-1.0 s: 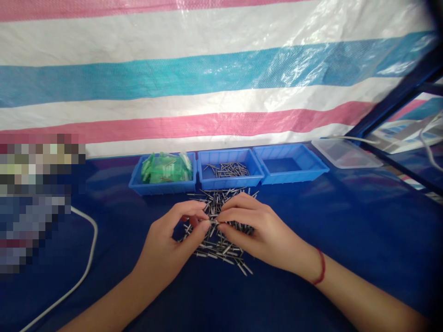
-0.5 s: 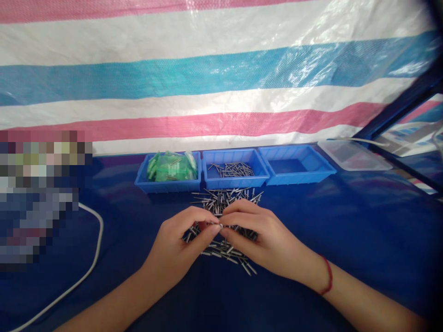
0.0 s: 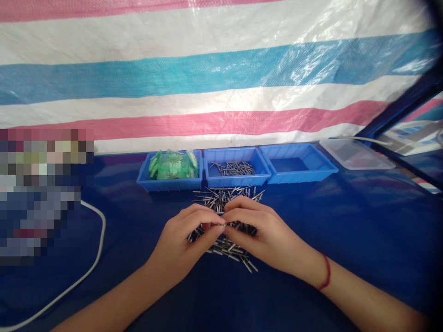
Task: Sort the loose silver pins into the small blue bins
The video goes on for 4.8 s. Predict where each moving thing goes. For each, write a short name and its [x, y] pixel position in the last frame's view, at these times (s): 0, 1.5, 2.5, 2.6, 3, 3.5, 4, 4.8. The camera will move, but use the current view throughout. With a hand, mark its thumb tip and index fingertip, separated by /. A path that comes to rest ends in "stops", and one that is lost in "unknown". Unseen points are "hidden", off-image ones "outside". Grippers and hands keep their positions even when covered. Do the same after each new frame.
silver pin: [223, 224] [303, 164] stops
silver pin: hidden hidden hidden [215, 230] [218, 222] [227, 217] [219, 221] [220, 219]
left hand: [218, 229]/[223, 227] [223, 239]/[223, 239] [208, 227]/[212, 226] [208, 229]/[212, 230] [211, 224]/[211, 228] [210, 219]/[210, 220] [211, 222]/[214, 222] [214, 223]/[216, 222]
right hand: [225, 229]/[222, 233] [251, 190]/[245, 187] [235, 213]/[234, 219] [234, 215]/[234, 221] [231, 219]/[231, 227] [225, 232]/[225, 232] [225, 229]/[221, 237] [225, 226]/[222, 233]

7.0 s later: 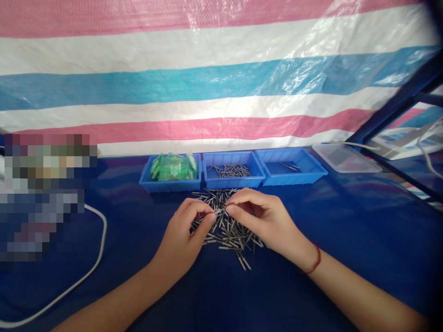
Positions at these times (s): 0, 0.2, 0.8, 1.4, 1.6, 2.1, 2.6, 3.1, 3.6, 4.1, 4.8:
silver pin: [219, 210] [222, 213] [218, 211] [292, 162] hidden hidden hidden hidden hidden hidden hidden
silver pin: hidden hidden hidden hidden hidden hidden [218, 216] [216, 212] [218, 214] [270, 164] hidden
left hand: [211, 216]/[213, 220] [215, 220]/[217, 220] [209, 215]/[211, 214] [218, 245]/[219, 231] [211, 241]/[211, 233] [212, 231]/[211, 233] [214, 221]/[215, 220] [211, 215]/[211, 213] [211, 217]/[214, 214] [201, 221]/[194, 216] [197, 234]/[195, 239]
right hand: [228, 209]/[228, 212] [227, 211]/[227, 214] [227, 215]/[223, 218] [301, 152]/[289, 158] [275, 164]/[270, 170] [232, 207]/[233, 217] [222, 221]/[220, 225] [222, 217]/[220, 224] [224, 220]/[222, 221] [278, 168]/[276, 168] [250, 188]/[248, 184]

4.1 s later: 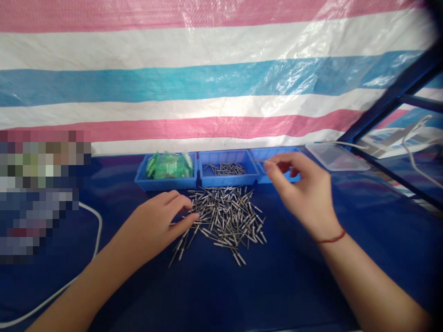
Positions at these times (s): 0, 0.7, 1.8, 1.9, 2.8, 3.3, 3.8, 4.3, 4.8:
silver pin: hidden [199, 233] [213, 215] [213, 214] hidden hidden hidden hidden hidden
silver pin: hidden hidden hidden hidden [137, 288] [175, 240] [203, 203] [209, 206] [208, 206]
left hand: [196, 218]/[190, 214] [192, 232]/[190, 237] [212, 221]/[210, 222] [210, 219]/[208, 221] unknown
right hand: [270, 166]/[268, 167] [244, 186]/[242, 182] [218, 215]/[217, 218] [220, 214]/[218, 217] [278, 162]/[278, 157] [127, 299]/[135, 297] [210, 211]/[199, 216] [211, 209]/[213, 211] [214, 212]/[211, 213]

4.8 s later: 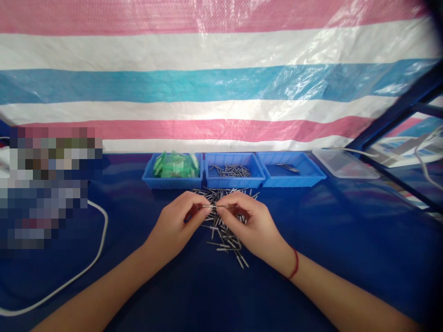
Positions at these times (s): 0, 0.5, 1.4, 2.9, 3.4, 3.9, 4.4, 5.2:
silver pin: [213, 206] [268, 155] hidden hidden hidden hidden hidden hidden
silver pin: hidden hidden hidden [219, 213] [216, 209] [279, 156] hidden hidden
left hand: [208, 210]/[208, 210] [214, 224]/[220, 224] [222, 229]/[228, 232] [219, 219]/[218, 217] [211, 212]/[211, 211] [220, 229]/[223, 225] [224, 241]/[229, 233] [224, 236]/[226, 239]
right hand: [221, 211]/[218, 212] [274, 165]/[269, 167] [228, 207]/[224, 211] [223, 212]/[222, 217] [225, 213]/[222, 217] [276, 164]/[269, 166] [251, 177]/[246, 182] [225, 213]/[228, 222]

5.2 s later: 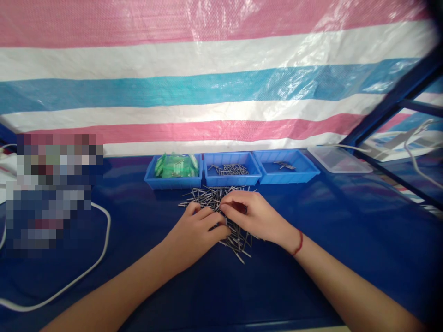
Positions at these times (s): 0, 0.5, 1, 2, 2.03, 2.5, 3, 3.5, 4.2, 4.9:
silver pin: hidden [218, 208] [216, 208] [279, 157] [277, 160] hidden hidden hidden hidden hidden
silver pin: hidden hidden hidden hidden hidden hidden [210, 203] [217, 205] [226, 186] hidden
left hand: [223, 231]/[225, 235] [216, 213]/[218, 213] [212, 210]/[214, 208] [205, 214]/[214, 211] [206, 216]/[214, 213] [220, 233]/[213, 230] [208, 205]/[207, 212] [215, 211]/[214, 212] [211, 209]/[212, 206] [209, 228]/[215, 225]
right hand: [223, 209]/[227, 217] [225, 214]/[217, 219] [217, 214]/[217, 223] [280, 155]/[276, 159] [280, 155]/[277, 159] [243, 184]/[239, 179] [228, 201]/[224, 201] [220, 203]/[220, 207] [230, 189]/[231, 199] [267, 163]/[260, 169]

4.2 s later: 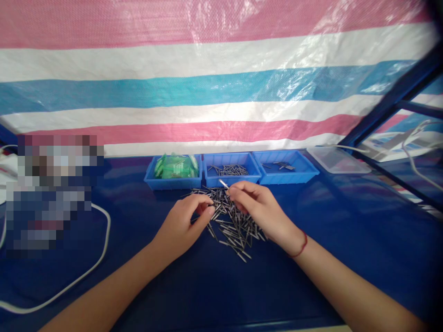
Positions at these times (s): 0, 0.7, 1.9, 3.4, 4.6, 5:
silver pin: hidden [216, 221] [217, 208] hidden hidden hidden
silver pin: hidden hidden hidden [213, 224] [214, 210] [215, 209]
left hand: [211, 210]/[212, 207] [209, 229]/[215, 226] [217, 214]/[216, 214] [209, 227]/[210, 224] [213, 209]/[211, 209] [212, 209]/[212, 209]
right hand: [230, 190]/[231, 200] [266, 164]/[260, 170] [218, 208]/[219, 211] [276, 163]/[279, 158] [216, 215]/[214, 222] [216, 215]/[213, 219]

